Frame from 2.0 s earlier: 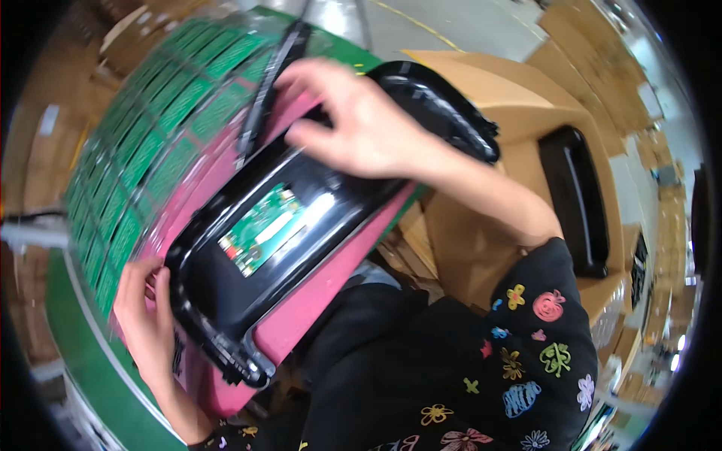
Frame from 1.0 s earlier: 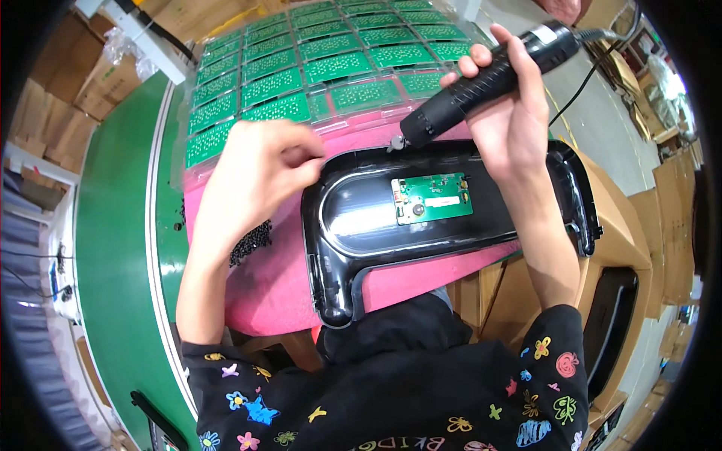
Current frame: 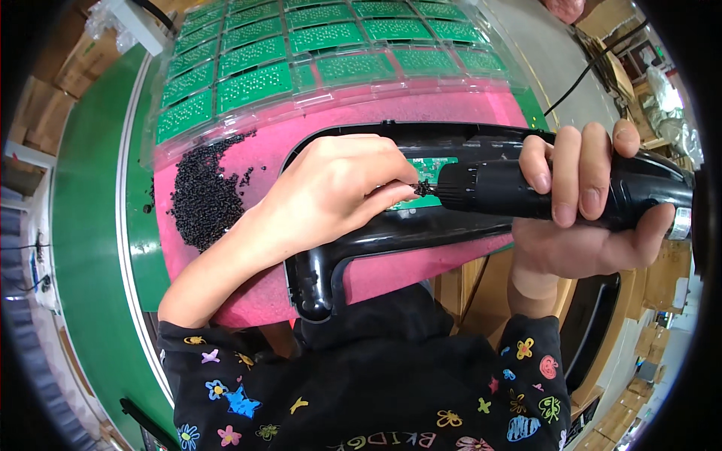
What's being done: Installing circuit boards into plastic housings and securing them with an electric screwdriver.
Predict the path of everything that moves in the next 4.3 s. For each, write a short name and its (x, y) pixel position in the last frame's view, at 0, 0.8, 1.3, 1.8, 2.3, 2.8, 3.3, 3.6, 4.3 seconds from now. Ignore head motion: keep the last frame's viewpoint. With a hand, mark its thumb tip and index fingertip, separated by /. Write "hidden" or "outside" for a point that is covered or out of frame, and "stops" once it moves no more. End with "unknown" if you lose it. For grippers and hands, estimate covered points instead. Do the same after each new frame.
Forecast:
black electric screwdriver: (558, 192) (554, 134) (542, 126) (546, 134) (534, 171) (526, 150) (505, 127) (485, 117) (519, 134)
left hand: (402, 195)/(408, 175) (396, 186)/(396, 176) (394, 192)/(393, 181) (397, 191)/(392, 182) (409, 187)/(410, 177) (394, 166)/(393, 153) (386, 124)/(372, 138) (387, 127)/(367, 140) (392, 175)/(385, 164)
right hand: (673, 223)/(627, 131) (571, 109)/(533, 98) (564, 106)/(521, 97) (577, 116)/(538, 100) (658, 189)/(607, 126) (626, 163)/(561, 103) (526, 111)/(466, 88) (472, 95)/(440, 90) (589, 99)/(526, 77)

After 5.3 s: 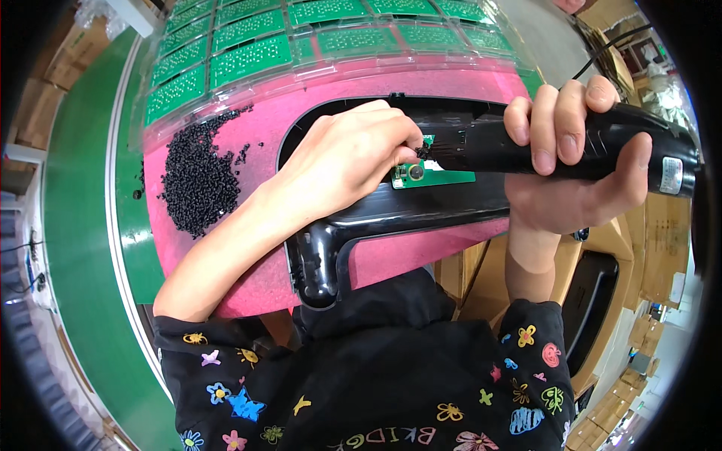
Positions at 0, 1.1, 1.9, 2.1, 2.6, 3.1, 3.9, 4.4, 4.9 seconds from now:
black electric screwdriver: (558, 144) (532, 133) (526, 140) (536, 141) (577, 185) (594, 153) (527, 107) (507, 70) (507, 70)
black plastic housing with circuit board: (440, 189) (440, 189) (440, 189) (440, 189) (440, 189) (440, 189) (448, 182) (447, 129) hidden
left hand: (406, 160)/(408, 139) (396, 120)/(391, 111) (400, 139)/(390, 132) (403, 153)/(397, 141) (412, 167)/(417, 156) (391, 191)/(417, 137) (349, 124)/(358, 95) (283, 131)/(271, 103) unknown
right hand: (654, 156)/(598, 94) (577, 112)/(506, 90) (486, 180)/(446, 111) (503, 186)/(454, 116) (658, 278)/(625, 161) (621, 159)/(571, 118) (547, 53)/(533, 59) (650, 158)/(668, 170) (603, 321)/(608, 334)

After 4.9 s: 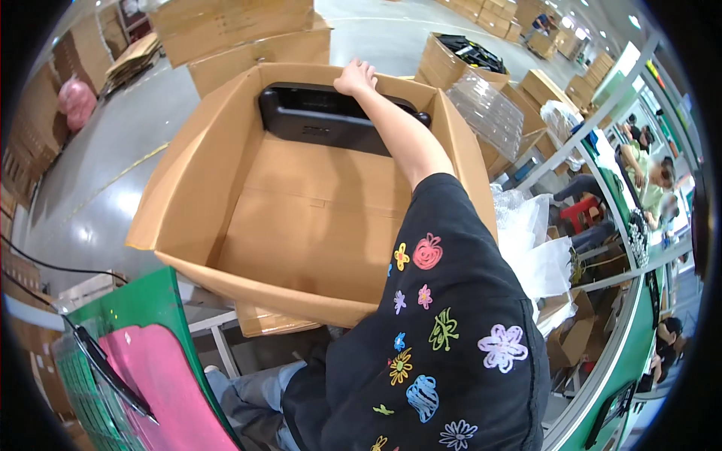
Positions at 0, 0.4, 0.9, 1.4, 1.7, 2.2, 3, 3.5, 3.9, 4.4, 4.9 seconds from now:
black plastic housing: (338, 120) (338, 120) (338, 120) (337, 119) (328, 115) (212, 134) (205, 450) (207, 448) (216, 449) stops
green circuit board: hidden hidden hidden hidden hidden hidden (107, 418) (107, 418) outside outside outside
right hand: (336, 80)/(355, 63) (368, 97)/(372, 73) (364, 105)/(368, 72) (352, 121)/(350, 108) (367, 112)/(357, 99) (283, 68)/(264, 71) (114, 400)/(108, 403) (117, 409)/(105, 405) outside outside (218, 445)/(184, 443)

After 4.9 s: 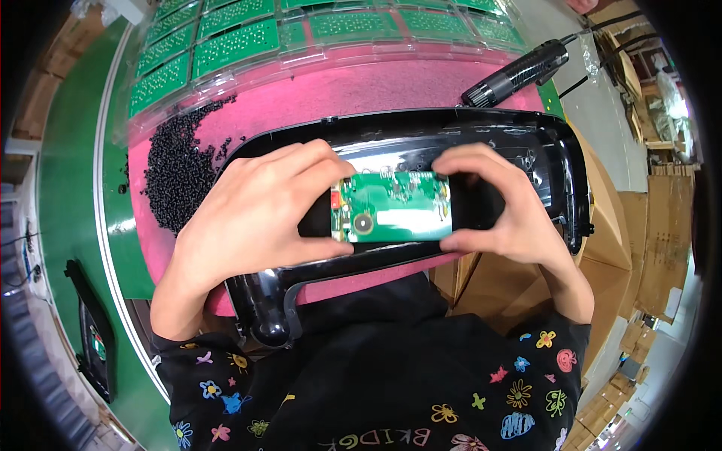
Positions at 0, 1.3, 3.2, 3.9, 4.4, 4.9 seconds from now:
black electric screwdriver: (517, 76) (517, 76) (526, 31) outside (491, 75) (516, 109)
green circuit board: (391, 207) (386, 189) (395, 184) stops
bunch of small black screws: hidden hidden hidden (303, 138) (327, 130) (334, 125)
left hand: (330, 244)/(345, 174) (324, 229)/(336, 159) (221, 130)/(226, 120) (285, 126)/(291, 107) (308, 140)/(318, 121) (322, 139)/(333, 130)
right hand: (449, 243)/(444, 171) (443, 212)/(431, 147) (525, 10)/(542, 5) unknown

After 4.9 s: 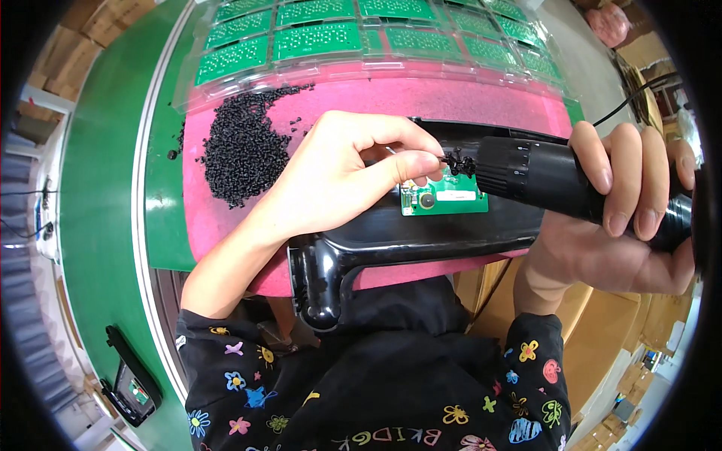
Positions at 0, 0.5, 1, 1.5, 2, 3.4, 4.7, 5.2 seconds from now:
black electric screwdriver: (581, 184) (579, 191) (572, 189) (594, 163) (581, 155) (561, 182) (561, 186) (571, 200)
bunch of small black screws: (458, 163) (467, 170) (458, 165) (498, 165) (495, 154) hidden hidden hidden
left hand: (421, 160)/(427, 152) (431, 174)/(430, 167) (427, 172)/(427, 162) (427, 186)/(416, 172) (424, 192)/(420, 181) (414, 166)/(416, 153) (401, 182)/(400, 168) (419, 185)/(419, 171)
right hand: (687, 260)/(681, 188) (678, 255)/(670, 179) (670, 240)/(647, 149) (631, 169)/(594, 122) (607, 148)/(572, 112) (658, 256)/(625, 155) (665, 241)/(613, 152) (665, 278)/(639, 188)

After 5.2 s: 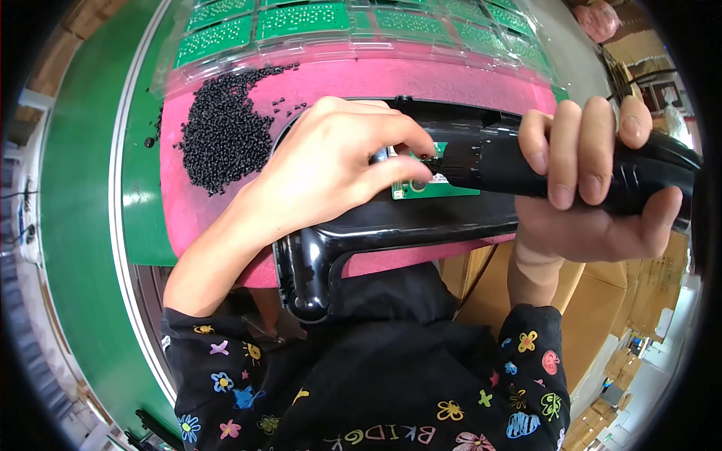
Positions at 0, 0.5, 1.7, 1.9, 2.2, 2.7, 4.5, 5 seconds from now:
black electric screwdriver: (570, 167) (551, 173) (575, 211) (583, 210) (601, 214) (603, 190) (513, 72) (513, 72)
left hand: (412, 164)/(412, 150) (397, 129)/(383, 123) (398, 191)/(396, 169) (410, 193)/(408, 170) (420, 213)/(433, 157) (390, 211)/(421, 146) (50, 153)/(56, 140) unknown
right hand: (676, 227)/(639, 135) (606, 186)/(531, 128) (636, 332)/(612, 193) (660, 327)/(652, 206) (669, 284)/(646, 190) (626, 202)/(584, 153) (592, 252)/(597, 265) (521, 277)/(526, 278)

